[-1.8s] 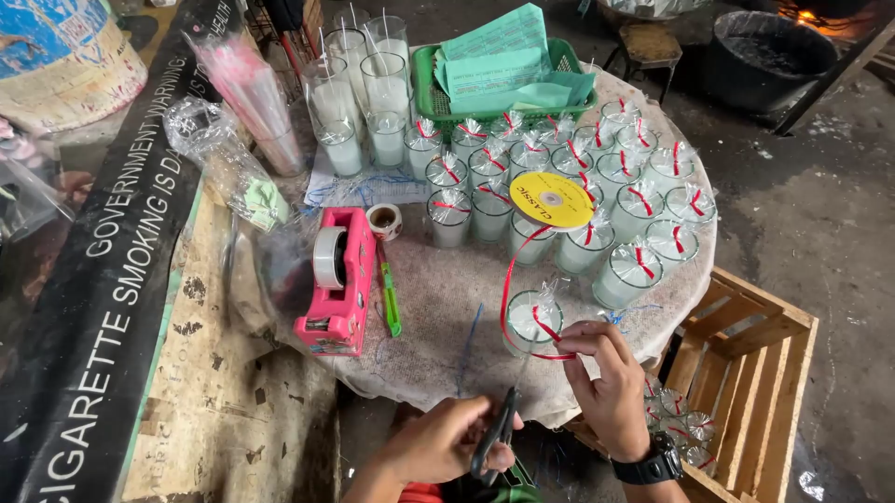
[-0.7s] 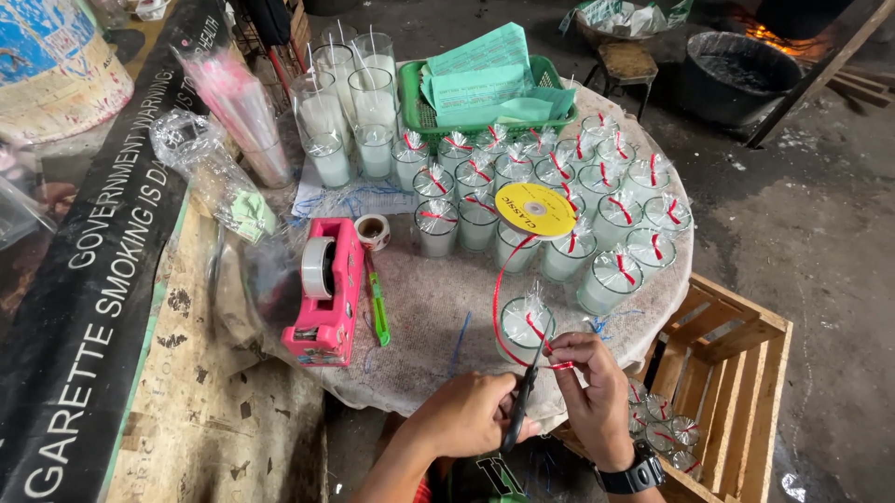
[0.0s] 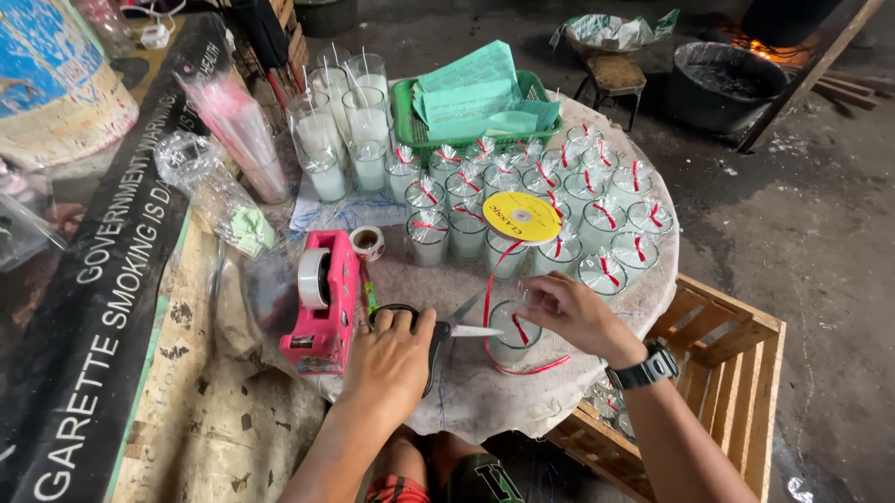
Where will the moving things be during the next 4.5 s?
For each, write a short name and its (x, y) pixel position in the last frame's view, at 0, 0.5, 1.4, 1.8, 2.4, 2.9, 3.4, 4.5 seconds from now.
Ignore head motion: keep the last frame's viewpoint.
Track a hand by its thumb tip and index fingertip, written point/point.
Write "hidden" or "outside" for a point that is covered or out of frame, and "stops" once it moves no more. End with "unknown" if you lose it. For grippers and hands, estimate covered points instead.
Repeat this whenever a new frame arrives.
black-handled scissors: (439, 331) (483, 313) (423, 319) (429, 329) (443, 330) (440, 325) (458, 328) (456, 335)
small wrapped glass candle with red bow: (513, 331) (513, 331) (513, 331) (513, 332) (512, 333) (523, 296) (397, 158) (394, 211)
left hand: (406, 355)/(426, 311) (459, 324)/(464, 311) (427, 349)/(416, 309) (430, 353)/(421, 312) (431, 362)/(416, 312) (422, 357)/(404, 309) (426, 363)/(415, 312) (385, 308)/(405, 306)
right hand: (519, 314)/(518, 289) (533, 307)/(531, 299) (490, 345)/(492, 343) (496, 346)/(469, 320) (515, 317)/(515, 318) (509, 321)/(512, 260) (375, 167)/(382, 115) (353, 150)/(358, 148)

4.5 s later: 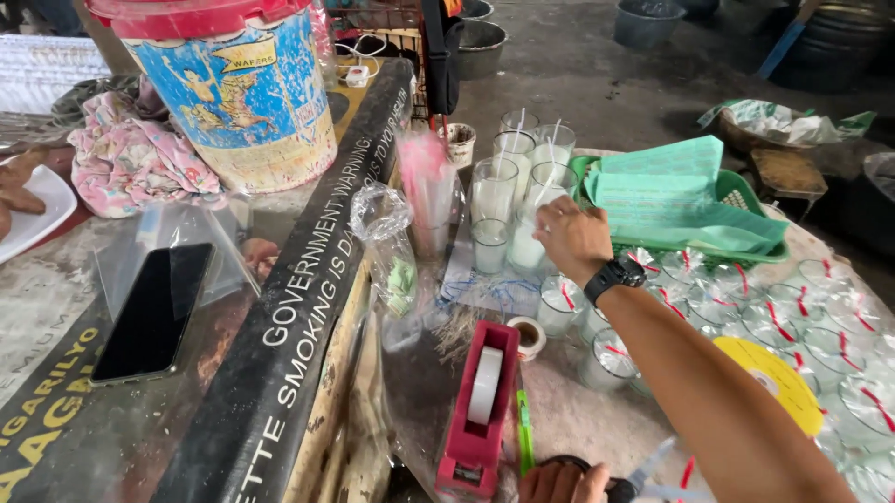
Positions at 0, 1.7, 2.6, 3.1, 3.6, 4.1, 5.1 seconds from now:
black-handled scissors: (620, 489) outside (600, 496) stops
small glass candle in clear wrap: (529, 245) outside stops
left hand: (587, 472)/(604, 467) outside (471, 307)/(474, 306) (511, 286)/(506, 288) (544, 234)/(537, 240) (604, 366)/(593, 379) (653, 243)/(638, 260)
right hand: (538, 232)/(543, 230) outside unknown

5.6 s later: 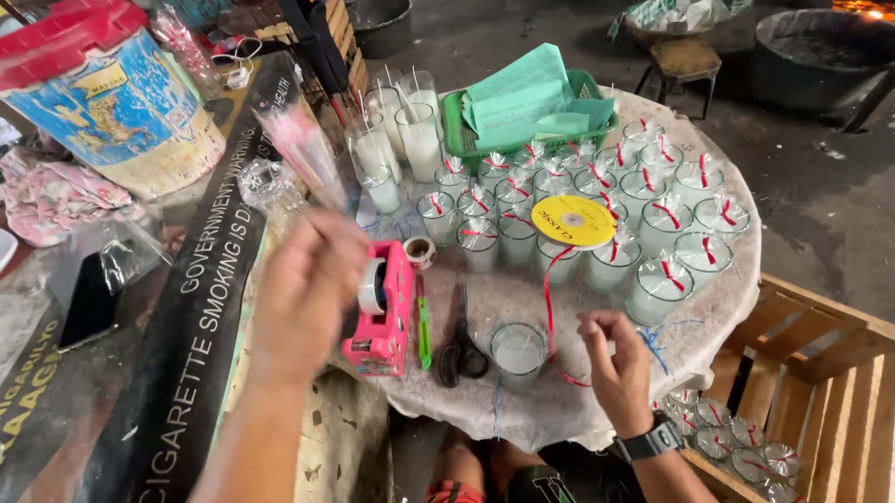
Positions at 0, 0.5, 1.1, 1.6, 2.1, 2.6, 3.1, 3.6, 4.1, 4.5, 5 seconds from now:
short blue string: hidden hidden (488, 356) (468, 333) (477, 319) (471, 319) hidden hidden hidden hidden hidden
left hand: (353, 239)/(361, 251) (488, 354)/(486, 355) (470, 351)/(464, 355) (445, 331)/(439, 307) (465, 354)/(474, 318) (452, 353)/(470, 315) (494, 361)/(491, 324) (496, 347)/(498, 325) (492, 344)/(494, 344) (497, 344)/(493, 345) (501, 352)/(496, 336)
right hand: (590, 324)/(582, 324) (515, 332)/(500, 336) (523, 312)/(532, 312) (565, 283)/(531, 263) (505, 388)/(520, 303) (547, 336)/(539, 291) (505, 347)/(503, 319) (509, 335)/(511, 330) (527, 342)/(512, 324) (517, 350)/(506, 326) (513, 345)/(513, 338)

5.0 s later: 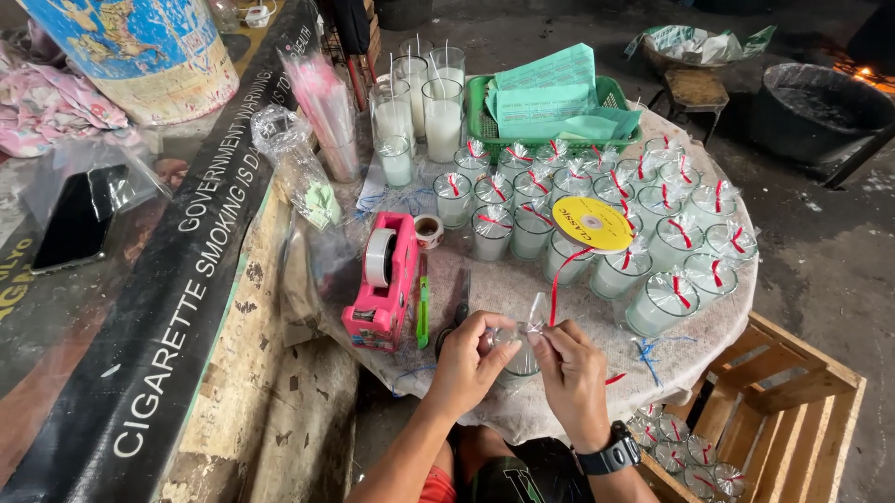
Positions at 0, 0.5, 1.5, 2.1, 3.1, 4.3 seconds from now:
small glass candle in clear wrap: (519, 354) (518, 362) (511, 361) (510, 365) (535, 385) (543, 384)
short blue string: hidden hidden (504, 328) (487, 344) hidden hidden
left hand: (518, 343)/(512, 328) (522, 352)/(517, 342) (509, 341)/(500, 339) (508, 348)/(497, 344) (521, 302)/(534, 307) (566, 334)/(544, 329)
right hand: (532, 338)/(529, 332) (535, 345)/(528, 327) (522, 355)/(520, 336) (517, 354)/(509, 327) (536, 374)/(531, 364) (546, 365)/(569, 379)

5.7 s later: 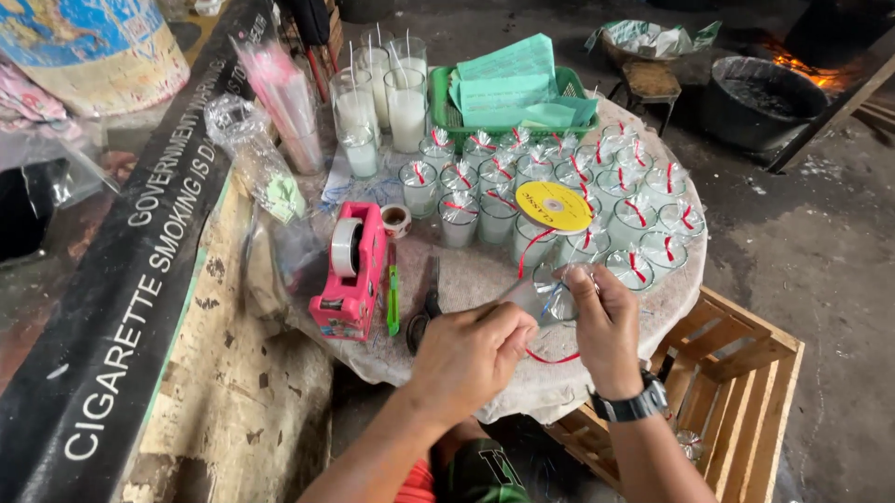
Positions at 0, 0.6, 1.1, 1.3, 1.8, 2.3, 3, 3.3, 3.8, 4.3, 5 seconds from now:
small glass candle in clear wrap: (543, 298) (515, 311) (516, 333) (517, 335) (521, 337) (517, 339) (505, 340) (509, 346) (520, 347) stops
short blue string: (543, 289) (551, 324) (483, 326) (499, 331) (496, 335) (493, 340) (505, 347) (521, 320) (508, 320) (519, 330) (528, 332)
left hand: (529, 328)/(523, 338) (551, 364)/(542, 365) (461, 324)/(461, 340) (468, 325)/(474, 344) (531, 386)/(523, 390) (480, 370)/(473, 378) (505, 388)/(498, 402) (456, 326)/(458, 300) (504, 327)/(502, 327) (520, 312)/(518, 313) (528, 311)/(528, 326)
right hand: (574, 273)/(554, 278) (564, 281)/(545, 290) (518, 313)/(524, 334) (521, 324)/(506, 316) (517, 316)/(509, 312) (522, 315)/(508, 326) (519, 341)/(501, 334) (514, 336)/(508, 332) (524, 328)/(517, 323) (537, 330)/(532, 322) (537, 345)/(538, 324)

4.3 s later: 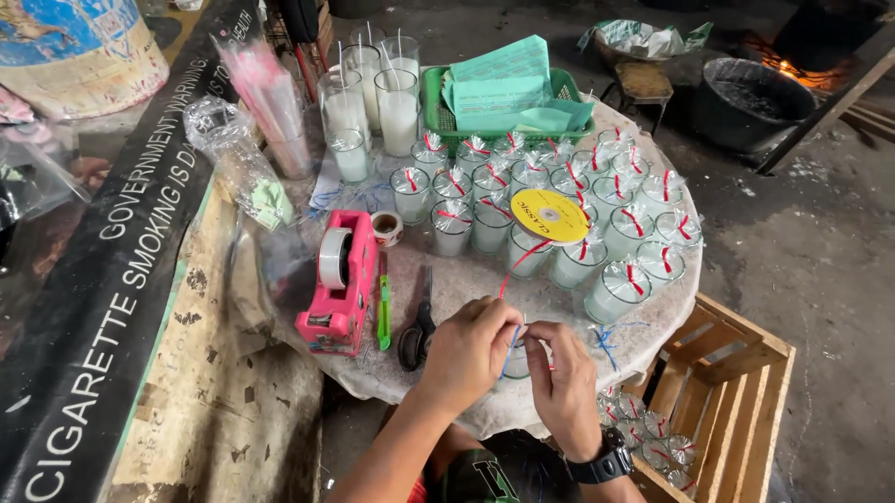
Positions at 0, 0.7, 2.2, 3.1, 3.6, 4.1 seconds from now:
short blue string: (513, 342) (522, 344) (516, 347) hidden hidden (508, 307)
left hand: (514, 325)/(513, 326) (523, 324)/(522, 338) (497, 341)/(483, 340) unknown
right hand: (532, 343)/(527, 334) (532, 358)/(533, 337) (642, 343)/(624, 319) unknown

